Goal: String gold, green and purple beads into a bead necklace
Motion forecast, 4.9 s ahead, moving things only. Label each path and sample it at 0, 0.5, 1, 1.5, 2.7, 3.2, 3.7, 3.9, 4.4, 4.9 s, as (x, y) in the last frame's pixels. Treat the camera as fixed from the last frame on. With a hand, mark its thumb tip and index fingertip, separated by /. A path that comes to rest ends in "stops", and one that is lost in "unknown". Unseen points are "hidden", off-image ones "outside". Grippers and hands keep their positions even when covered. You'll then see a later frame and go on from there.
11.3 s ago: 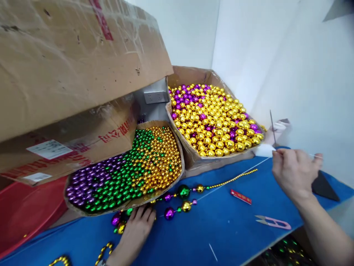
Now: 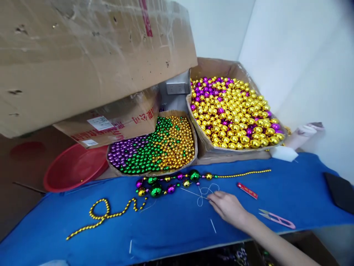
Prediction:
partly strung bead necklace: (166, 185) (166, 185) (166, 185) (163, 186) (151, 200) stops
long beading needle: (194, 194) (192, 192) (205, 199) (273, 168) (231, 173) (224, 179) (202, 204) (188, 231) (189, 228) (189, 224)
large shiny green bead: hidden hidden hidden hidden hidden hidden outside (135, 234) (150, 230) (166, 239)
right hand: (211, 201)/(208, 202) (201, 206)/(200, 199) (229, 206)/(225, 208) (272, 197)/(263, 200) (237, 196)/(231, 189) (232, 202)/(225, 196) (216, 228)/(209, 222) (211, 250)/(203, 240) (211, 244)/(202, 238) (211, 236)/(202, 233)

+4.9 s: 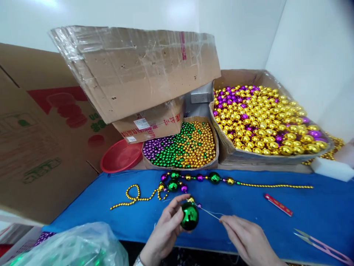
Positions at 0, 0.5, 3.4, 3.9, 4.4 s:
long beading needle: (209, 213) (201, 219) hidden hidden (217, 203)
large shiny green bead: (189, 216) (180, 199) hidden hidden (218, 204)
small gold bead: hidden hidden (205, 153) (200, 174) (209, 194)
left hand: (181, 204)/(186, 196) (172, 194)/(175, 188) (204, 152)/(205, 151) (198, 173)/(200, 170) (209, 188)/(210, 190)
right hand: (230, 228)/(221, 224) (225, 240)/(219, 243) unknown

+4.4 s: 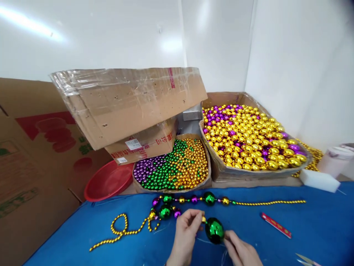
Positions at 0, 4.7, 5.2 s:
partly strung bead necklace: (170, 204) (163, 221) (162, 220)
large shiny green bead: (214, 231) (202, 232) (202, 232)
small gold bead: (204, 219) (219, 240) (219, 240)
left hand: (203, 213)/(204, 214) (146, 234)/(147, 224) (152, 240)/(149, 226)

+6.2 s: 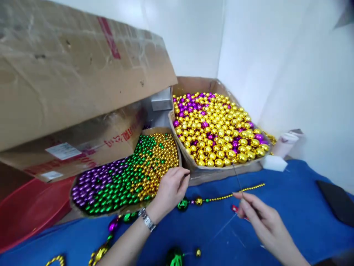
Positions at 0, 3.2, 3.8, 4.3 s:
long beading needle: (238, 180) hidden hidden (215, 201)
medium purple bead: hidden hidden (214, 121) (189, 176)
left hand: (188, 175)/(192, 172) (243, 145)/(242, 140) (218, 123)/(217, 119) (185, 175)/(188, 169)

